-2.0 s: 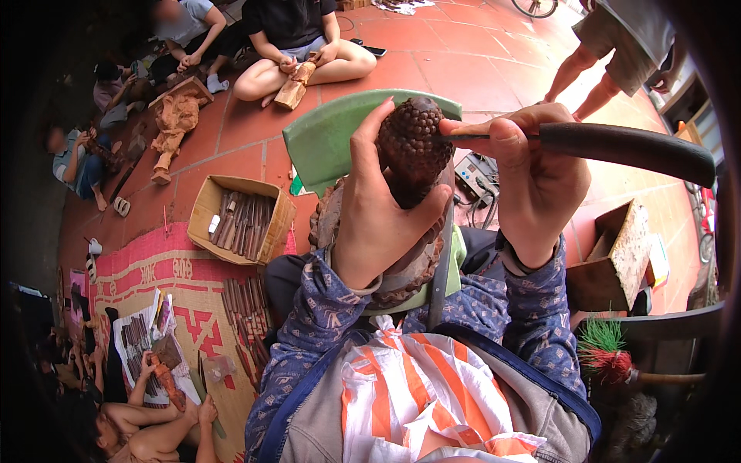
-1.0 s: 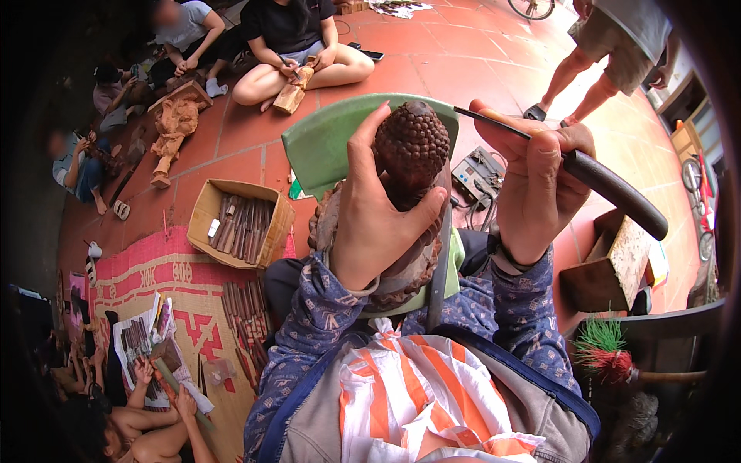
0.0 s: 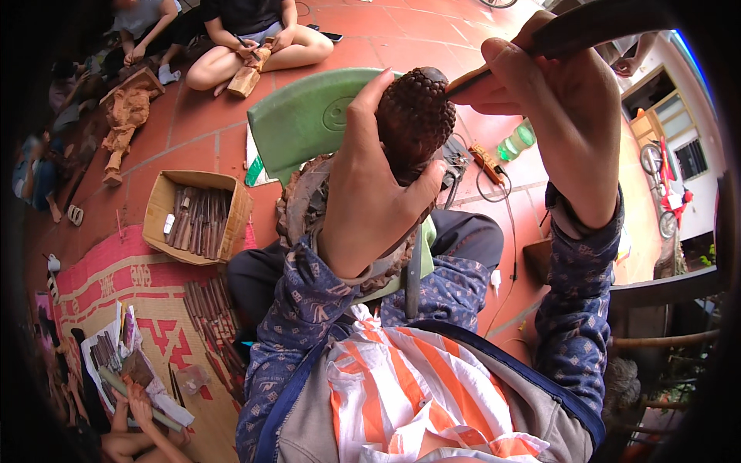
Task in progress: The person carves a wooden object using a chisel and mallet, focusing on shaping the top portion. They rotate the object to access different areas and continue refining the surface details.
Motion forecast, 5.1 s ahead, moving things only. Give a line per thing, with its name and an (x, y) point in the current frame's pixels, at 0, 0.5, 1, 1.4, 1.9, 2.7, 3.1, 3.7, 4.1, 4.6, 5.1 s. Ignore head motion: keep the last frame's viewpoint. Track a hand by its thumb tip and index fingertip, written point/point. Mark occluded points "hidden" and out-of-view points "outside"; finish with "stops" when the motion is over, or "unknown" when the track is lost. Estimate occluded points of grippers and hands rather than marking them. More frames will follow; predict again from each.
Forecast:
wooden-handled carving chisel: (562, 35) (552, 20) (558, 25) (553, 47) (554, 34) (612, 52) (573, 81) (567, 133) (574, 80) (573, 155) (560, 92)
right hand: (499, 52)/(499, 58) (486, 46)/(504, 67) (485, 57)/(494, 60) (472, 74)/(484, 76) (475, 60)/(491, 79) (570, 51)/(573, 59) (491, 86)/(511, 96) (473, 121)/(499, 122) (497, 90)/(512, 102) (488, 123)/(507, 129) (503, 96)/(514, 108)

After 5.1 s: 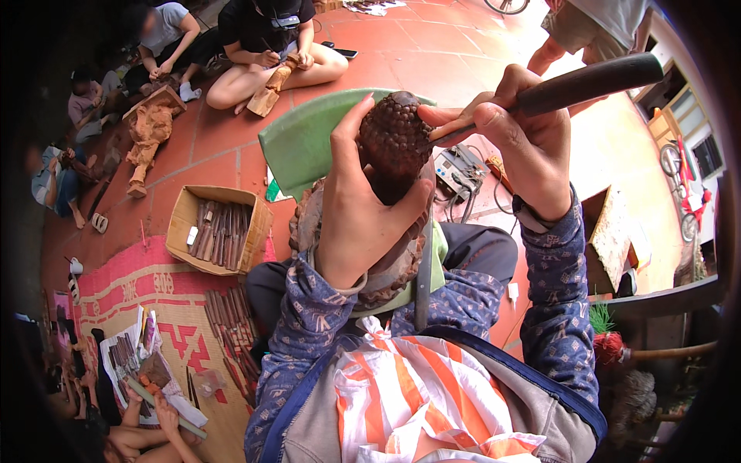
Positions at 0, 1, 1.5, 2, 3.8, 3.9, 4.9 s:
dark wooden Buddha statue: (390, 191) (387, 190) (385, 189) (398, 188) (418, 202) stops
wooden-handled carving chisel: (541, 98) (520, 187) (495, 229) (522, 215) (449, 241) (449, 241) (436, 236)
left hand: (429, 179)/(369, 99) (420, 189)/(359, 107) (424, 193)/(359, 106) (419, 191)/(352, 103) (434, 180)/(373, 85) (434, 180)/(373, 87) (432, 181)/(368, 90)
right hand: (480, 109)/(495, 120) (460, 169)/(475, 162) (422, 191)/(449, 180) (489, 190)/(503, 181) (428, 286)/(429, 256) (428, 286)/(430, 256) (421, 281)/(418, 252)

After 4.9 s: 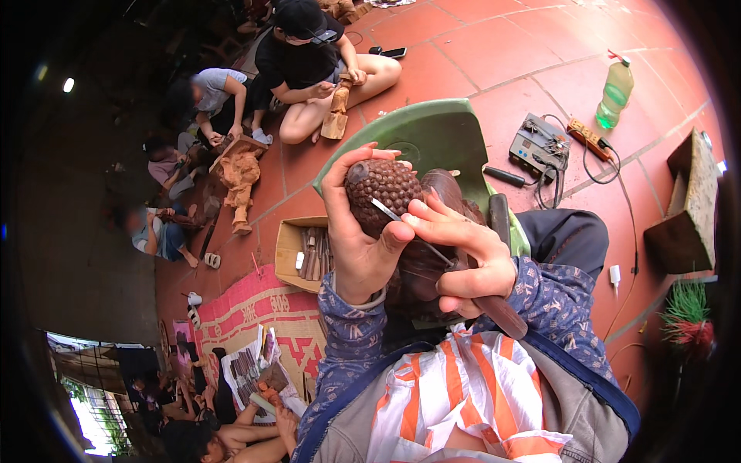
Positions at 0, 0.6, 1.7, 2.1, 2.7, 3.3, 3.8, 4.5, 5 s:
dark wooden Buddha statue: (424, 250) (424, 251) (421, 248) (420, 249) (418, 248) (415, 247) (414, 232) (402, 238) (402, 238)
wooden-handled carving chisel: (459, 270) (465, 266) (465, 268) (470, 273) (469, 279) (461, 302) (523, 291) (499, 265) (514, 232)
left hand: (414, 237)/(358, 145) (414, 255)/(355, 147) (412, 237)/(359, 146) (416, 242)/(362, 145) (412, 233)/(366, 145) (397, 214)/(373, 145) (436, 248)/(374, 145) (441, 244)/(357, 164) (450, 269)/(416, 249)
right hand: (437, 319)/(445, 286) (460, 315)/(451, 291) (442, 323)/(446, 290) (453, 317)/(453, 294) (434, 319)/(446, 298) (404, 311)/(424, 293) (476, 350)/(489, 278) (503, 302)/(472, 275) (479, 251)/(494, 223)

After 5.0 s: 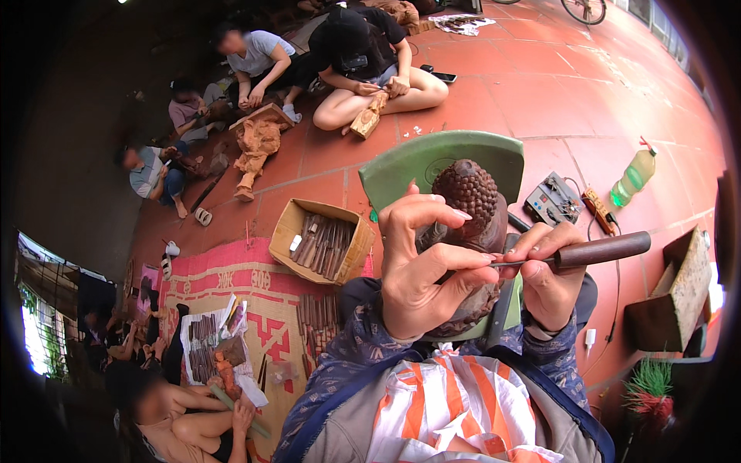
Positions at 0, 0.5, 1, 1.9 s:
dark wooden Buddha statue: (464, 234) (464, 234) (472, 250) (473, 237)
wooden-handled carving chisel: (556, 259) (580, 262) (559, 255) (563, 213)
left hand: (496, 277)/(477, 252) (418, 170)/(407, 136) (491, 226)/(448, 152) (496, 233)/(439, 155)
right hand: (525, 268)/(539, 248) (544, 240)/(562, 239) (508, 230)/(526, 231) (527, 211)/(540, 209)

